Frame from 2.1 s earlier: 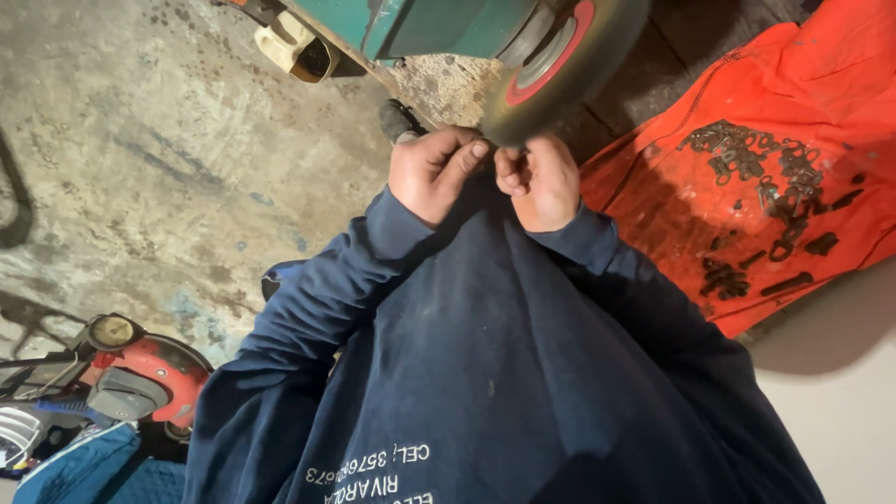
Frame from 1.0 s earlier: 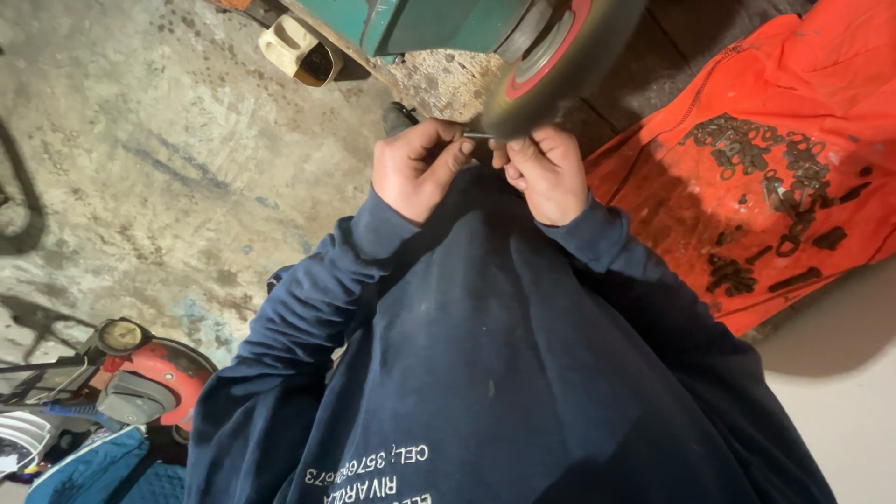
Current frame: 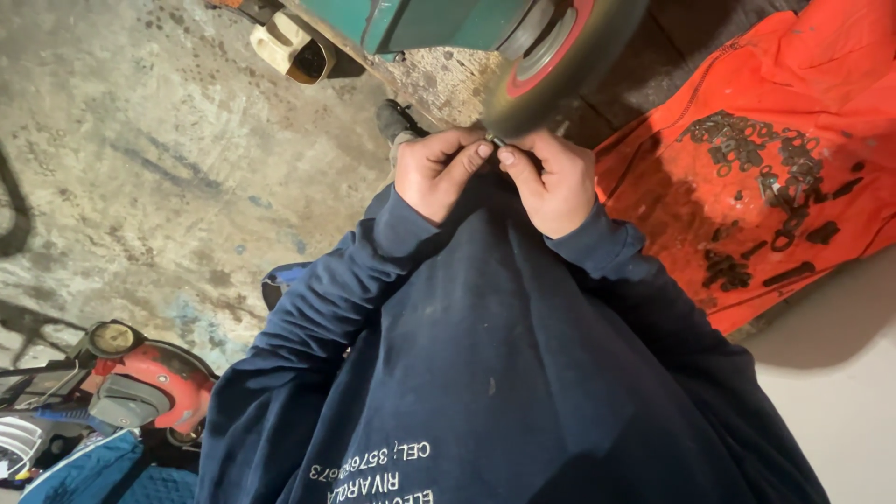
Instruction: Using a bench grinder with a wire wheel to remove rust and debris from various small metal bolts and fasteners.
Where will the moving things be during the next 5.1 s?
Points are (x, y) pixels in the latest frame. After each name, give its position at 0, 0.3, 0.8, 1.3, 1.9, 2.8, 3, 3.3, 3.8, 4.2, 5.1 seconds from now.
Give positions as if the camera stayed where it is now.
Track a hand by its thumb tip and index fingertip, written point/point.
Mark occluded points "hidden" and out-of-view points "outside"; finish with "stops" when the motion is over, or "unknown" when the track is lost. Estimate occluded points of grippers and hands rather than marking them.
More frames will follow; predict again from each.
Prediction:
right hand: (504, 148)/(507, 144) (509, 144)/(512, 149) (515, 139)/(515, 158) (519, 134)/(511, 152) (515, 149)/(509, 155) (518, 139)/(515, 149) (523, 137)/(511, 153) (524, 128)/(511, 155) (524, 134)/(525, 129) (521, 138)/(528, 128) (534, 121)/(520, 137)

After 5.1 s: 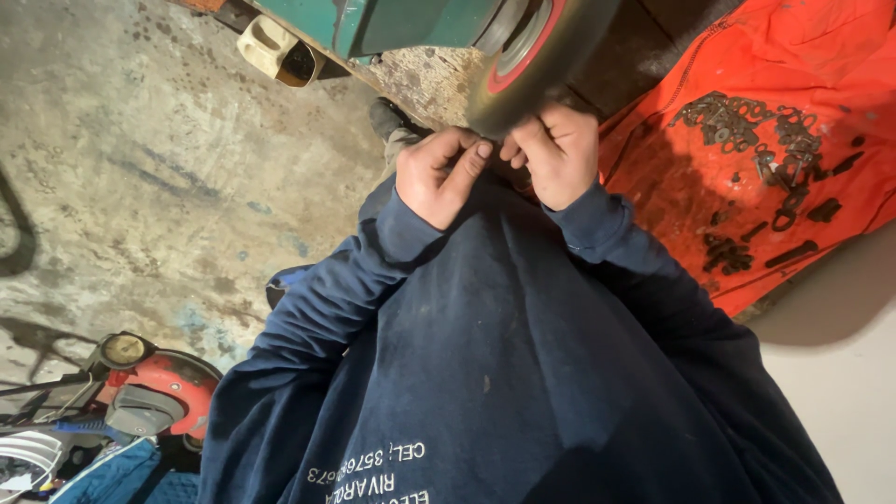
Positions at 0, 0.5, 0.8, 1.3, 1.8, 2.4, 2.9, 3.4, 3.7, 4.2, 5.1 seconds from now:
small thin metal bolt: (498, 141) (486, 142) (478, 130) (480, 128) (477, 136) (668, 9) hidden hidden hidden hidden hidden
dark hex-head bolt: hidden hidden hidden hidden hidden hidden hidden hidden (709, 190) (698, 224) (477, 196)
left hand: (487, 147)/(482, 149) (476, 150)/(478, 137) (468, 138)/(476, 137) (472, 130)/(477, 136) (470, 149)/(473, 148) (449, 187)/(450, 173) (428, 186)/(424, 203) (541, 213)/(545, 203) (563, 225)/(568, 203) (588, 259)/(594, 237) (476, 220)/(466, 203)
right hand: (519, 111)/(506, 128) (482, 155)/(469, 165) (467, 141)/(458, 152) (469, 136)/(462, 158) (467, 146)/(466, 156) (661, 35)/(666, 39) (767, 38)/(767, 48) (731, 210)/(736, 205) (706, 197)/(720, 191) (696, 229)/(712, 227) (489, 195)/(478, 188)

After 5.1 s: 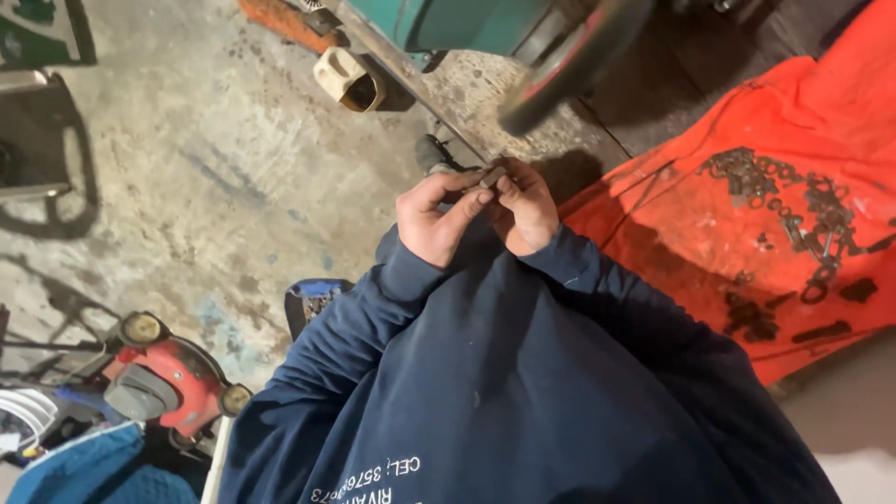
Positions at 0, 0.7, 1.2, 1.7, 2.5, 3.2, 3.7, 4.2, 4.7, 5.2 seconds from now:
dark hex-head bolt: (491, 178) (478, 151) (480, 141) (484, 146) (470, 151) (473, 149) (476, 144) (476, 141) (460, 153) (465, 142)
left hand: (486, 197)/(479, 180) (477, 165)/(469, 150) (477, 149)/(472, 140) (480, 147)/(474, 146) (462, 167)/(454, 147) (466, 157)/(460, 146) (472, 145)/(462, 141) (470, 146)/(460, 144) (446, 166)/(441, 148) (456, 152)/(449, 136)
right hand: (504, 181)/(495, 174) (496, 154)/(483, 149) (494, 151)/(487, 149) (501, 148)/(492, 143) (486, 154)/(478, 152) (487, 154)/(478, 156) (489, 150)/(481, 152) (489, 152)/(479, 159) (476, 157)/(465, 156) (481, 148)/(471, 147)

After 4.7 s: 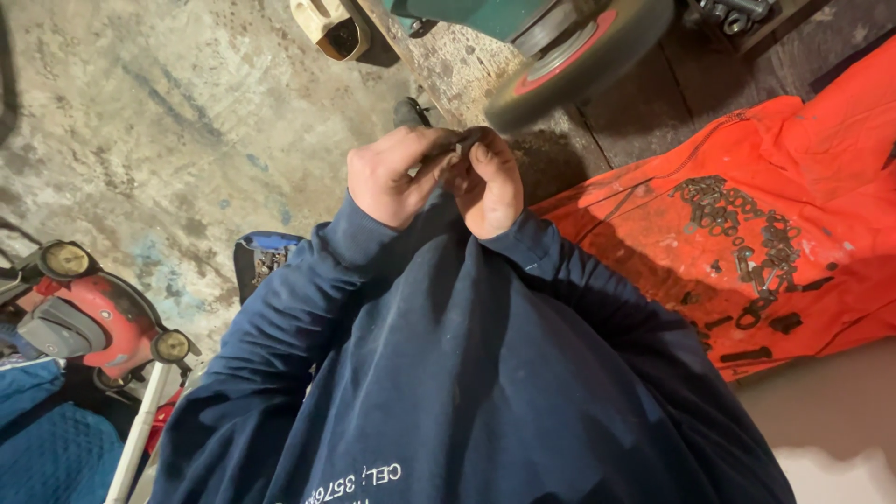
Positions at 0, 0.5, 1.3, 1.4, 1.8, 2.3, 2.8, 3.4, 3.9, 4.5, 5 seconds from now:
dark hex-head bolt: (466, 143) (473, 131) (478, 123) (481, 123) (479, 126) (473, 136) (475, 129) (466, 118) (472, 128) (476, 127) (477, 123)
left hand: (451, 157)/(450, 137) (466, 144)/(462, 125) (475, 133)/(471, 121) (476, 134)/(472, 121) (470, 142)/(463, 126) (461, 153)/(463, 131) (468, 140)/(463, 125) (459, 134)/(457, 120) (463, 139)/(465, 115) (471, 136)/(471, 119) (471, 131)/(468, 119)
right hand: (481, 148)/(468, 144) (486, 138)/(475, 133) (493, 136)/(482, 127) (493, 136)/(482, 125) (489, 136)/(480, 131) (487, 145)/(475, 147) (487, 139)/(479, 129) (476, 139)/(466, 131) (481, 134)/(469, 121) (491, 134)/(476, 132) (494, 131)/(478, 137)

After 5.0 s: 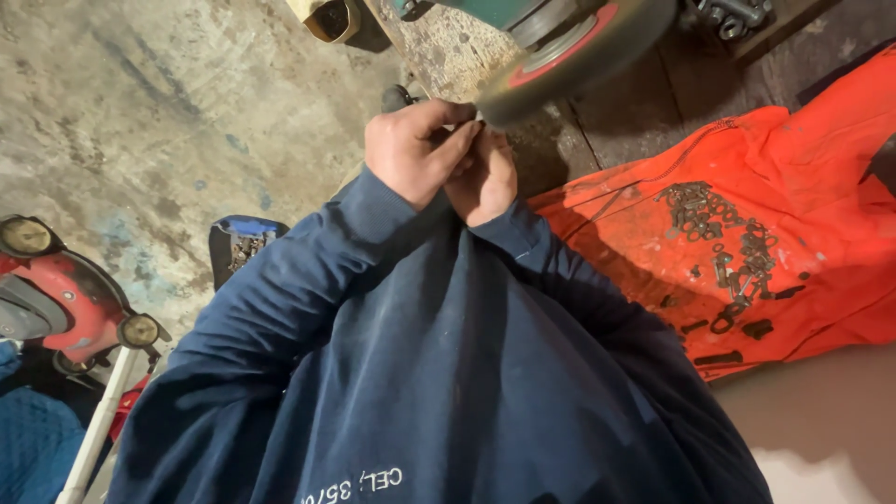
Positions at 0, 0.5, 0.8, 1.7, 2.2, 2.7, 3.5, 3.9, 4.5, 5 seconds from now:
dark hex-head bolt: (477, 116) (466, 132) (478, 123) (452, 139) (463, 142) (469, 127) (470, 134) (468, 127) hidden hidden
left hand: (473, 125)/(470, 112) (453, 149)/(454, 127) (468, 139)/(460, 131) (449, 157)/(433, 144) (451, 158)/(445, 144) (468, 140)/(462, 127) (464, 150)/(459, 131) (463, 140)/(460, 121) (497, 186)/(500, 169) (471, 185)/(469, 173)
right hand: (493, 125)/(476, 130) (462, 141)/(460, 124) (471, 132)/(460, 120) (467, 146)/(459, 136) (475, 150)/(466, 132) (489, 136)/(471, 120) (485, 144)/(477, 135) (485, 136)/(481, 136) (631, 118)/(646, 112) (838, 82)/(850, 75)

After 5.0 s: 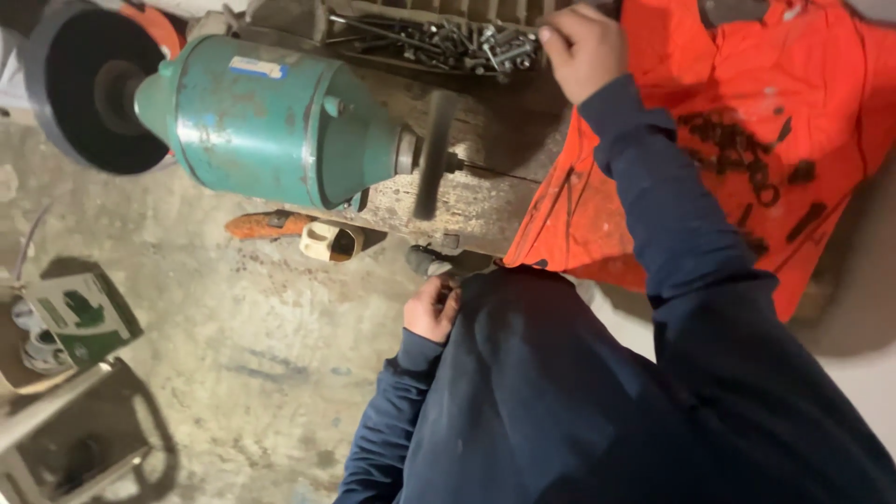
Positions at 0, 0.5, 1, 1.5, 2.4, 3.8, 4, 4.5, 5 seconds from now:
short metal bolt: hidden hidden hidden (612, 195) (461, 293) (436, 292) stops
left hand: (459, 291)/(453, 286) (537, 287)/(522, 295) (621, 299)/(614, 294) (580, 284)/(574, 272) (457, 310)/(453, 302) (430, 301)/(432, 298) (431, 299)/(432, 300) (430, 300)/(435, 302) (427, 310)/(423, 304)
right hand: (543, 37)/(544, 28) (667, 157)/(668, 152) (624, 173)/(623, 164) (614, 199)/(608, 191) (475, 288)/(472, 282) (450, 284)/(454, 284) (452, 284)/(455, 283) (452, 285)/(454, 285) (450, 293)/(446, 289)

